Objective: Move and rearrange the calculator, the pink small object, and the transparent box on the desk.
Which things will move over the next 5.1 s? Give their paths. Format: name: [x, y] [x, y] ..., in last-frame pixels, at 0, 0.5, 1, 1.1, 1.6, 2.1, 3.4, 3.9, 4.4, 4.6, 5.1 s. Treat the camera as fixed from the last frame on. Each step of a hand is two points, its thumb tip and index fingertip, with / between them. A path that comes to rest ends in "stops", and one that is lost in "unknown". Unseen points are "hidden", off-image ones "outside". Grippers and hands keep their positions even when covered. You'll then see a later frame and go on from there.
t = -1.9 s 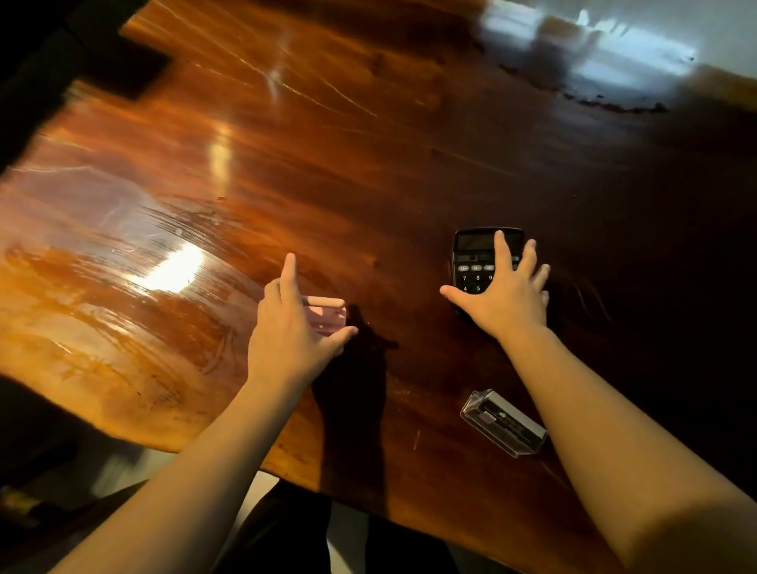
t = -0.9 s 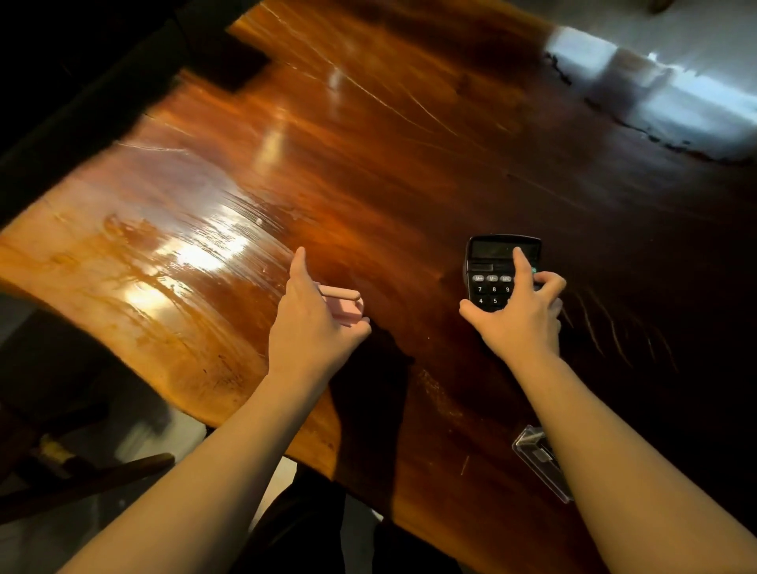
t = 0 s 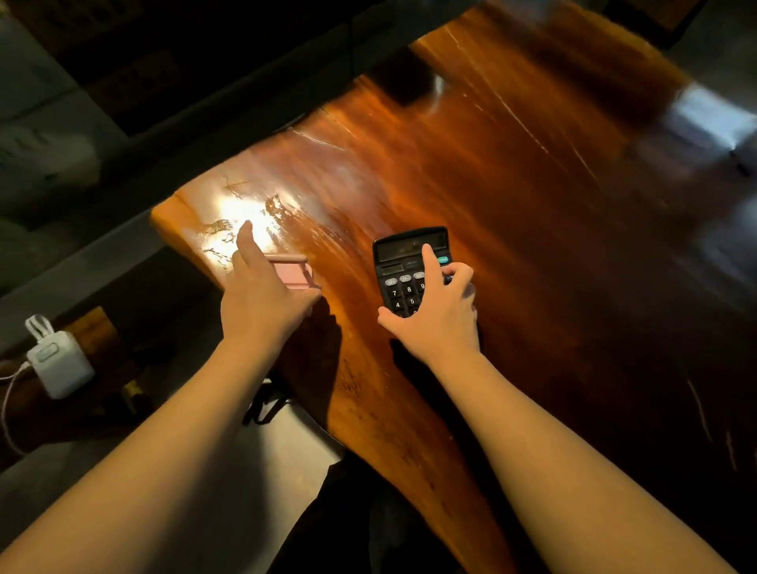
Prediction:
black calculator: [414, 275] [334, 270] [327, 274] [329, 283] stops
small pink toy chair: [289, 275] [251, 258] [246, 268] stops
transparent card box: outside outside outside outside outside hidden [631, 465] [483, 315] [417, 273] [416, 272] [424, 274]
left hand: [321, 288]/[250, 221] [288, 268]/[205, 209] [279, 270]/[196, 225] [280, 275]/[195, 229] [450, 353]/[416, 278] [620, 494]/[624, 402] [543, 456]/[515, 353] [436, 462]/[399, 352] [420, 455]/[385, 357] [417, 454]/[384, 358] [418, 445]/[401, 346]
right hand: [380, 309]/[430, 249] [303, 309]/[342, 247] [297, 314]/[342, 256] [298, 315]/[348, 255] [462, 359]/[523, 311] [648, 521]/[721, 492] [638, 480]/[651, 450] [494, 325]/[493, 299] [428, 281]/[422, 254] [426, 279]/[420, 251] [472, 334]/[498, 280]

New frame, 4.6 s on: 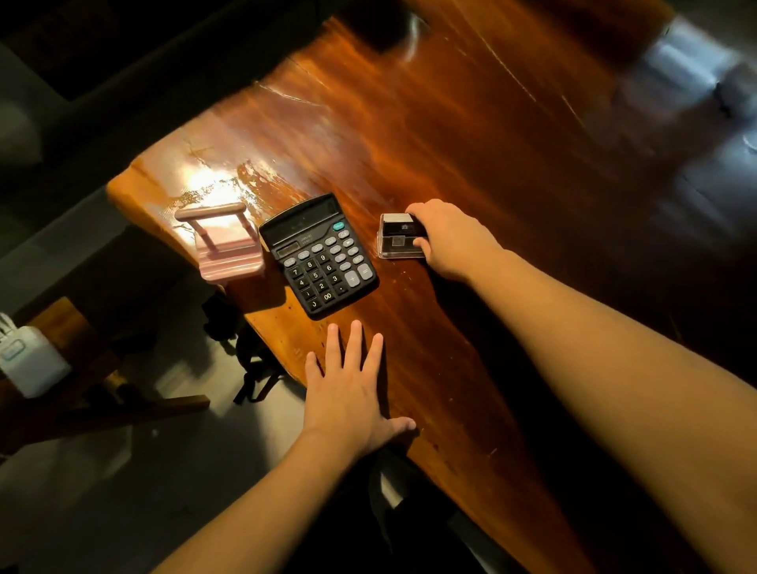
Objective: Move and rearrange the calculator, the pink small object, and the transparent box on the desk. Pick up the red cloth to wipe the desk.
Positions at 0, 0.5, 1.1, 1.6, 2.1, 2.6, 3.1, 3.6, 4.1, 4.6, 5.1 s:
left hand: [419, 418]/[379, 327] [420, 409]/[395, 313] outside/[729, 457] outside outside outside outside outside unknown
right hand: [416, 242]/[408, 213] [469, 296]/[492, 238] outside outside outside outside outside outside unknown

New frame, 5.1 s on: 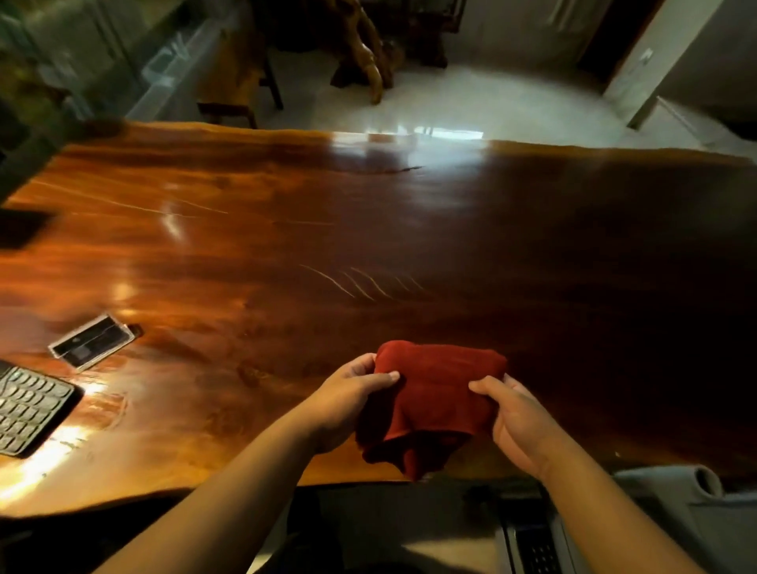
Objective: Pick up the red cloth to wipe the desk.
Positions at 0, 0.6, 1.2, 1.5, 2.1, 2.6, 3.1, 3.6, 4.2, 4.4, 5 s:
red cloth: [432, 399] [412, 365] [407, 364] [412, 366] [387, 352] [307, 351] [255, 368] [318, 383] [409, 413] [407, 413] [318, 429]
left hand: [398, 375]/[403, 368] [383, 342]/[378, 335] [252, 383]/[189, 356] [230, 399]/[175, 363] [233, 406]/[178, 366] [223, 407]/[169, 373] [219, 419]/[167, 375] [254, 421]/[216, 369] [261, 438]/[223, 376] [245, 458]/[197, 397] [217, 477]/[166, 419]
right hand: [467, 384]/[463, 368] [434, 343]/[442, 332] [373, 353]/[395, 326] [375, 361]/[399, 329] [341, 351]/[357, 316] [253, 358]/[268, 314] [203, 386]/[209, 337] [272, 400]/[272, 349] [355, 424]/[362, 369] [345, 422]/[360, 370] [245, 451]/[258, 388]

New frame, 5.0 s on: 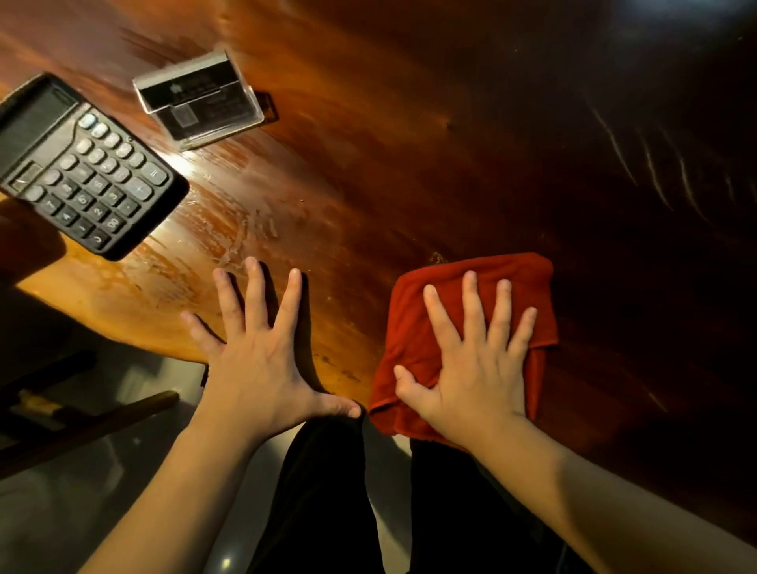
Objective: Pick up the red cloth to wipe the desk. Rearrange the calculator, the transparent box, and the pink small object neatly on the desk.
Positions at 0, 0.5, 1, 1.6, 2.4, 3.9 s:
black calculator: [83, 166] [83, 166] [83, 166] [83, 166] [83, 166] [153, 166]
transparent card box: [199, 101] [199, 101] [199, 101] [199, 101] [199, 101] [249, 77]
red cloth: [464, 346] [369, 314] [448, 309] [549, 372] [546, 364] [546, 364]
left hand: [367, 409]/[297, 276] [351, 409]/[285, 274] [412, 413]/[357, 260] [529, 419]/[488, 286] [295, 276]/[188, 185] [179, 220]/[99, 36]
right hand: [398, 371]/[435, 285] [309, 359]/[319, 265] [404, 343]/[416, 254] [504, 382]/[550, 309] [413, 296]/[441, 196] [261, 108]/[254, 54]

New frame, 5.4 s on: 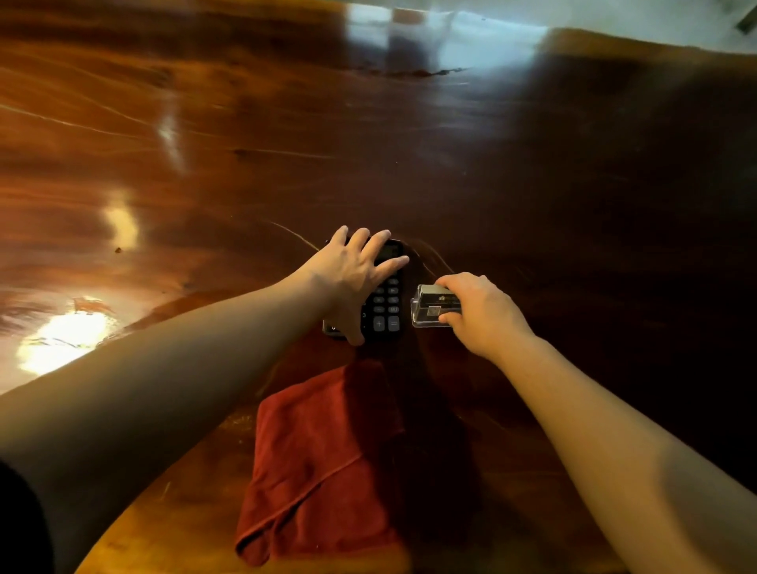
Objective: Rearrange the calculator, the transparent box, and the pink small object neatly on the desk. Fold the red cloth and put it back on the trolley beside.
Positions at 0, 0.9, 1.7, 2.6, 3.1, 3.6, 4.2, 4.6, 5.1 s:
small pink toy chair: outside outside outside [15, 308] [252, 264] [269, 277] stops
red cloth: [337, 464] [337, 464] [337, 464] [337, 464] [337, 464] [337, 464] [336, 453] [331, 464] [328, 483]
left hand: [365, 344]/[409, 248] [176, 327]/[95, 245] outside [54, 326]/[3, 308] [285, 291]/[226, 254] [310, 309]/[217, 261] [304, 515]/[307, 487] [269, 572]/[270, 563] [262, 509]/[247, 506]
right hand: [442, 316]/[435, 283] [269, 335]/[269, 276] outside [193, 375]/[206, 318] [347, 378]/[361, 332] [373, 388]/[385, 350] [389, 421]/[392, 414] [404, 489]/[406, 467] [394, 496]/[402, 481]

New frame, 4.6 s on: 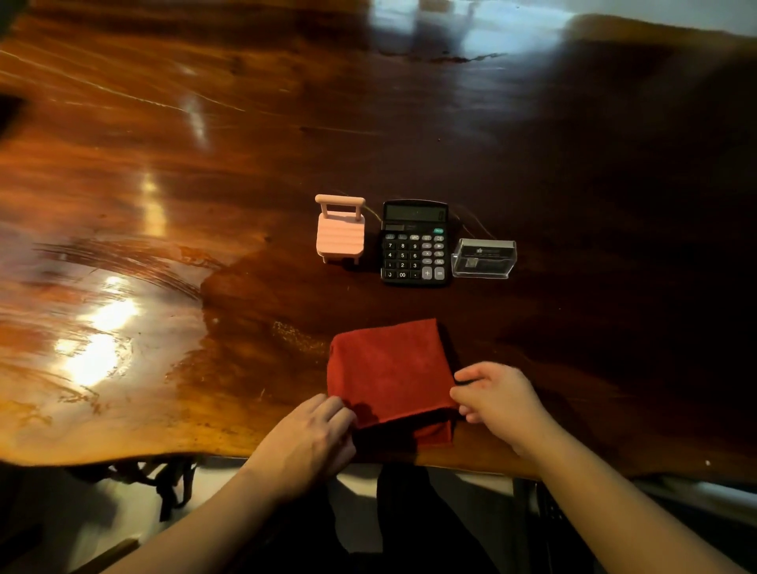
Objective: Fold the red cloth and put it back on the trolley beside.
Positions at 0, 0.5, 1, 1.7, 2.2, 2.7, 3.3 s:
red cloth: [390, 379] [387, 396] [383, 399] [425, 380] outside outside outside
left hand: [354, 441]/[353, 436] [344, 400]/[331, 400] [362, 371]/[341, 356] [393, 343]/[393, 314] outside outside outside
right hand: [453, 393]/[454, 377] [443, 401]/[448, 393] [423, 365]/[423, 351] [518, 411]/[520, 402] unknown

